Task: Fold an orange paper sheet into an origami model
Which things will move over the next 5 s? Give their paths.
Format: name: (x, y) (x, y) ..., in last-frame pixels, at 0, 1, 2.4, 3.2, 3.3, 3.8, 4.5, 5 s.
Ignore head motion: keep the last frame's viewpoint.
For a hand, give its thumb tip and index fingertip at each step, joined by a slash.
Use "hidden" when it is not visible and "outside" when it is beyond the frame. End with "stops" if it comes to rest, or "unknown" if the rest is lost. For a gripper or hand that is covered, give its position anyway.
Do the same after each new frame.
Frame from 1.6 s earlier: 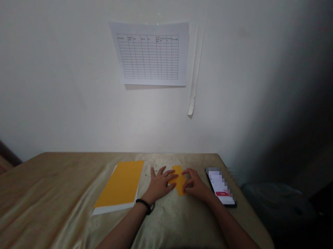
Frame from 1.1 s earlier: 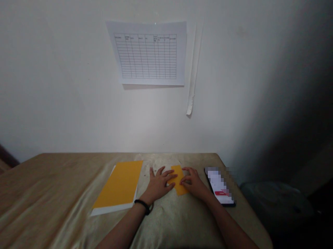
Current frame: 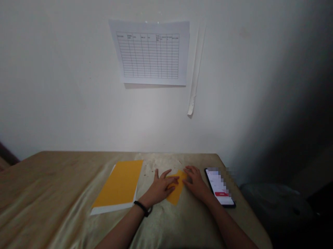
left hand: (175, 189)/(179, 184) (173, 185)/(173, 172) (174, 186)/(174, 176) (173, 189)/(177, 183) (173, 190)/(177, 183) (177, 189)/(180, 180) stops
right hand: (185, 181)/(183, 170) (186, 176)/(186, 174) (184, 182)/(181, 180) (188, 177)/(186, 175) (188, 178)/(186, 175) (188, 177)/(185, 176) (188, 177)/(185, 178) (187, 177)/(185, 179)

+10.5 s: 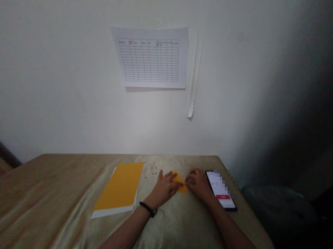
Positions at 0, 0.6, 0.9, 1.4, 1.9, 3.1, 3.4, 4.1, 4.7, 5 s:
left hand: (178, 188)/(183, 186) (177, 188)/(182, 186) (177, 189)/(182, 186) (177, 189)/(182, 186) (177, 189)/(182, 186) (177, 189)/(182, 185) (177, 189)/(183, 186) (177, 189)/(182, 186) (178, 188)/(178, 177) (170, 182)/(170, 174)

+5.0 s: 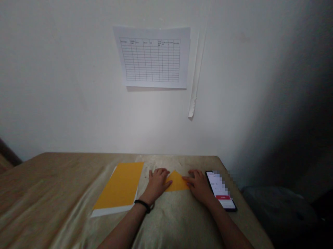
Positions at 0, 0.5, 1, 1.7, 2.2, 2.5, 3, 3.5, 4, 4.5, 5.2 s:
left hand: (170, 182)/(170, 174) (166, 183)/(167, 180) (166, 184)/(164, 181) (164, 187)/(166, 181) (164, 188)/(169, 180) (165, 187)/(169, 181) (166, 187)/(170, 185) (172, 191)/(174, 180) (173, 204)/(176, 193) (179, 194)/(176, 191) (178, 193)/(178, 188)
right hand: (190, 183)/(183, 178) (193, 181)/(186, 176) (189, 183)/(186, 177) (188, 184)/(186, 177) (188, 183)/(186, 177) (188, 183)/(186, 177) (188, 183)/(184, 177) (183, 185)/(179, 183) (183, 189)/(178, 184) (183, 190)/(179, 189) (181, 193)/(179, 186)

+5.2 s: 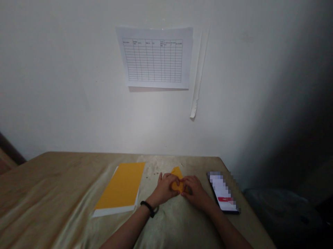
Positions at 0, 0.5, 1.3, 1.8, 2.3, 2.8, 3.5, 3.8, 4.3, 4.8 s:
left hand: (180, 194)/(179, 189) (178, 193)/(179, 189) (176, 193)/(180, 187) (175, 193)/(180, 187) (175, 191)/(178, 186) (174, 190)/(178, 187) (177, 192)/(177, 187) (177, 192)/(177, 187) (174, 190)/(177, 187) (173, 188)/(175, 184)
right hand: (183, 194)/(180, 187) (184, 193)/(180, 189) (185, 197)/(182, 197) (183, 196)/(179, 195) (180, 194)/(177, 192) (183, 192)/(180, 192) (185, 195)/(183, 196) (185, 195)/(182, 196) (181, 193)/(178, 193) (184, 190)/(179, 182)

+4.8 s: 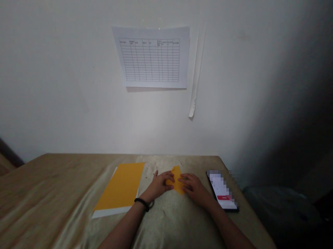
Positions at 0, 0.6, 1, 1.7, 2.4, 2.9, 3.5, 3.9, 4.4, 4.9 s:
left hand: (173, 187)/(174, 183) (176, 190)/(177, 186) (177, 193)/(178, 185) (167, 183)/(168, 182) (170, 190)/(169, 184) (170, 185)/(169, 186) (172, 183)/(168, 188) (171, 186)/(168, 187) (168, 185)/(176, 184) (177, 185)/(176, 186)
right hand: (183, 189)/(178, 181) (184, 189)/(181, 180) (186, 184)/(181, 182) (190, 184)/(184, 180) (186, 188)/(185, 183) (188, 182)/(186, 184) (187, 182)/(186, 184) (186, 181)/(184, 183) (187, 180)/(183, 181) (183, 184)/(181, 184)

